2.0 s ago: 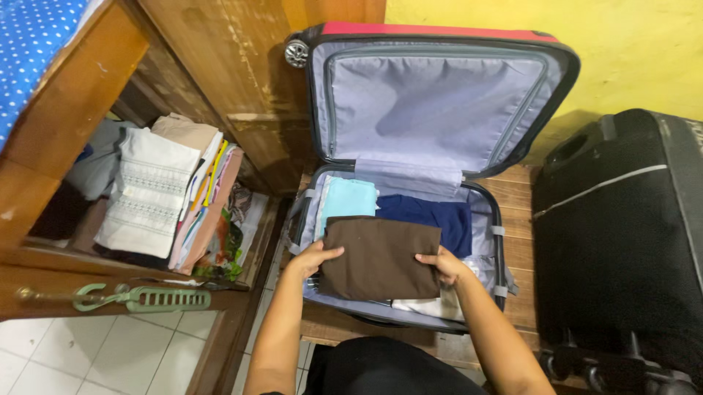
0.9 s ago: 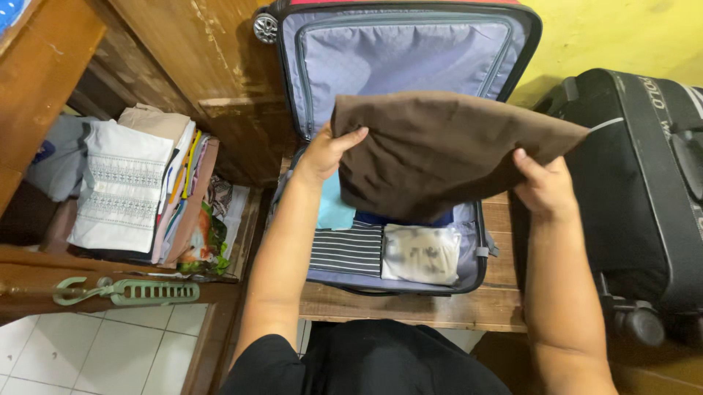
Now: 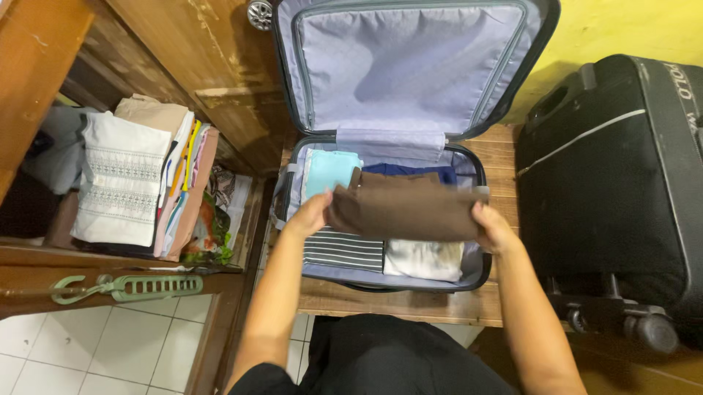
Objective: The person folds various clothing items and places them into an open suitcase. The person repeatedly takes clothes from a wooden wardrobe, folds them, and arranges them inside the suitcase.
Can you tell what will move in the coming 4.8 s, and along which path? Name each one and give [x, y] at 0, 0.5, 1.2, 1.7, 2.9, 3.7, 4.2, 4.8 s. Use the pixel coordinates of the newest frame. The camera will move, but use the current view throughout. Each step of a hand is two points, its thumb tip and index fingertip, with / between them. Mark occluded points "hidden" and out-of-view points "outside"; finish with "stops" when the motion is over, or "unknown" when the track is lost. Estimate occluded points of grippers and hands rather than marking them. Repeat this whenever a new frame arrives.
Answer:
brown folded garment: [404, 208] [399, 198] [401, 219] [393, 230] [394, 225] [386, 230] [392, 221] [389, 220]
left hand: [329, 189]/[345, 191] [363, 217]/[362, 205] [350, 231]/[353, 218] [340, 231]/[340, 224] [355, 228]/[360, 223] [343, 234]/[327, 234] [354, 222]/[351, 223] [358, 213]/[335, 211]
right hand: [474, 209]/[461, 208] [441, 222]/[439, 199] [449, 243]/[449, 225] [445, 247]/[447, 229] [439, 236]/[439, 217] [436, 239]/[453, 233] [436, 238]/[435, 229] [422, 232]/[440, 201]

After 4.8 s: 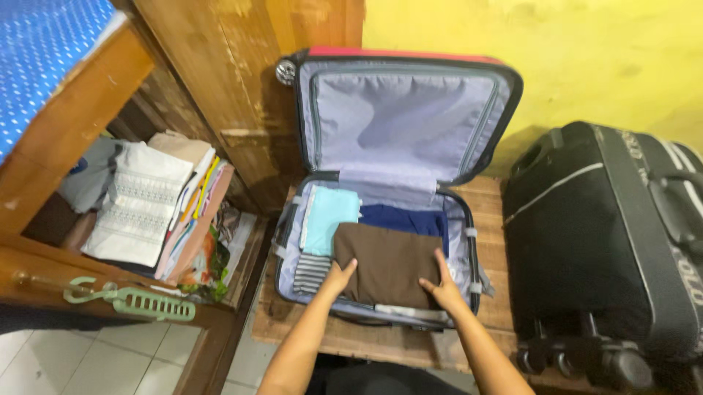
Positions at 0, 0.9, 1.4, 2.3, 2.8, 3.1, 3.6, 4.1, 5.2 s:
brown folded garment: [388, 264] [291, 232] [170, 205] [117, 205] [115, 217] [117, 218] [128, 212] [133, 211] [127, 206]
left hand: [359, 255]/[337, 253] [242, 243]/[245, 243] [124, 227]/[134, 223] [91, 238]/[63, 262] [89, 260]/[73, 257] [113, 256]/[76, 257] [115, 216]/[91, 221] [93, 218]/[75, 226] [95, 225]/[84, 232]
right hand: [420, 278]/[438, 249] [326, 243]/[327, 207] [200, 199]/[192, 169] [129, 164]/[117, 154] [122, 175]/[111, 173] [127, 176]/[115, 173] [122, 177]/[119, 170] [128, 169]/[129, 165] [85, 161]/[76, 156]

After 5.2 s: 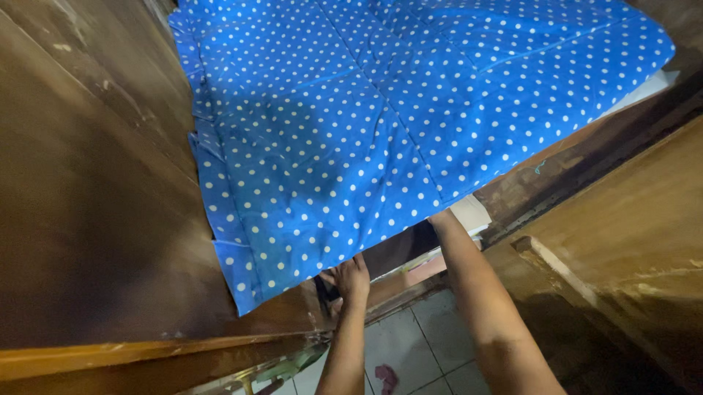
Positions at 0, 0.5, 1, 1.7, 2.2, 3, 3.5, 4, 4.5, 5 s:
brown folded garment: [395, 249] [383, 257] [383, 242] stops
left hand: [358, 250]/[343, 242] [360, 243]/[347, 235] [423, 274]/[410, 246] outside outside outside outside outside outside outside
right hand: [403, 183]/[399, 168] [395, 228]/[399, 213] [443, 286]/[452, 255] outside outside outside outside outside outside outside

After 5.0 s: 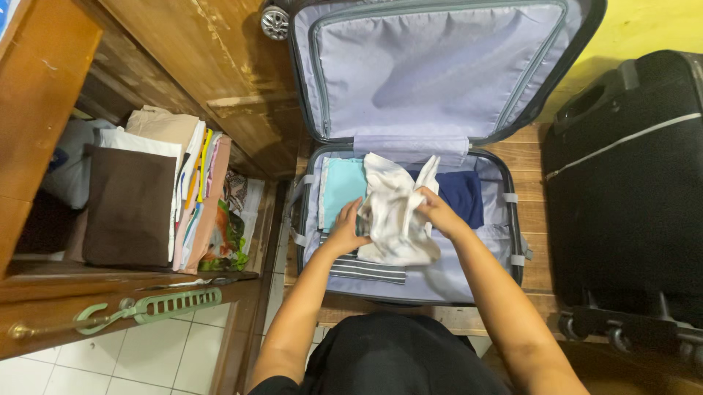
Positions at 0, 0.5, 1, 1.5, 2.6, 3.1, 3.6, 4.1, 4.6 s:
white Minnie Mouse garment: [398, 214] [407, 216] [418, 215] [424, 220] [415, 227] [410, 225] [416, 213] [399, 221] [393, 221]
left hand: [372, 242]/[358, 200] [393, 230]/[389, 216] [396, 222]/[405, 210] [394, 246]/[408, 230] [379, 251]/[387, 239] [344, 210]/[374, 213] [395, 265]/[421, 231] [385, 318]/[390, 296] [370, 335]/[373, 287]
right hand: [411, 206]/[408, 198] [434, 202]/[416, 206] [438, 253]/[431, 241] [458, 245]/[444, 229] [418, 264]/[411, 247] [421, 263]/[412, 241] [416, 267]/[402, 243] [454, 202]/[471, 181] [454, 170]/[450, 161]

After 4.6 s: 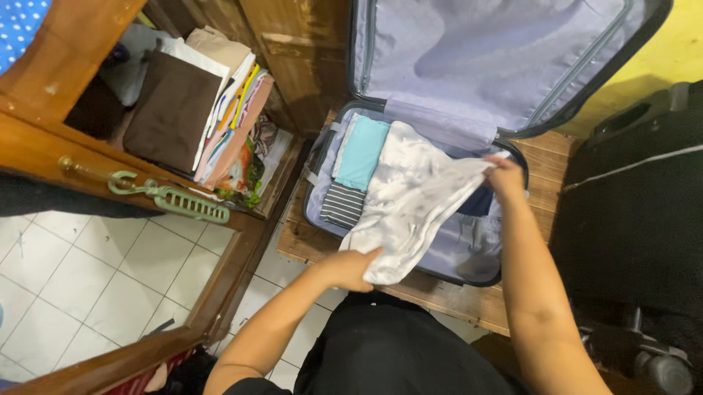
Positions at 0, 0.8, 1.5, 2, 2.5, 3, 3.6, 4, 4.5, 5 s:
white Minnie Mouse garment: [409, 203] [404, 199] [392, 200] [415, 187] [395, 199] [395, 200] [399, 202] [408, 191] [405, 189] [396, 194]
left hand: [365, 289]/[378, 249] [323, 219]/[328, 220] [393, 247]/[400, 218] [384, 238]/[394, 215] [383, 234]/[377, 219] [377, 233]/[379, 230] [424, 235]/[427, 214] [414, 230]/[430, 212] [399, 226]/[417, 213] [394, 228]/[413, 211]
right hand: [484, 165]/[483, 155] [518, 231]/[507, 207] [502, 202]/[508, 197] [524, 182]/[515, 170] [488, 184]/[494, 172] [489, 189]/[491, 178] [486, 173]/[497, 152] [499, 179]/[494, 152] [475, 185]/[470, 159] [478, 179]/[480, 161]

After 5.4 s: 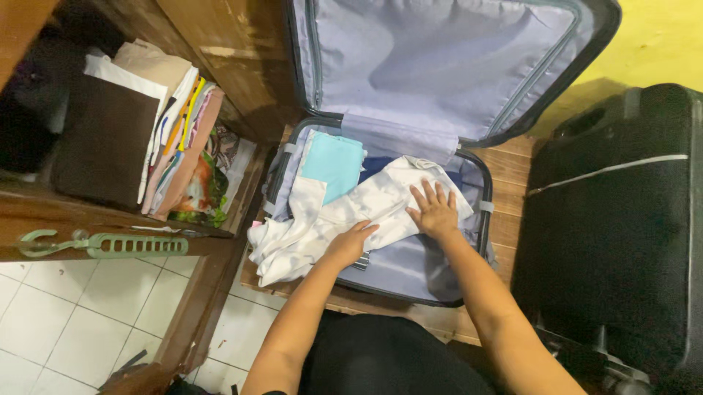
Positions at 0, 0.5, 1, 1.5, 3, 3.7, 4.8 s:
white Minnie Mouse garment: [360, 214] [360, 214] [323, 235] [298, 260] [290, 259] [394, 218] [386, 210]
left hand: [357, 241]/[377, 226] [330, 250]/[337, 227] [261, 276]/[254, 260] [233, 293]/[228, 285] [255, 220]/[274, 226] [360, 223]/[368, 220] [351, 228]/[353, 220]
right hand: [407, 210]/[412, 187] [380, 227]/[374, 203] [318, 232]/[307, 225] [295, 255]/[289, 251] [268, 306]/[260, 281] [409, 226]/[418, 210] [375, 245]/[371, 242]

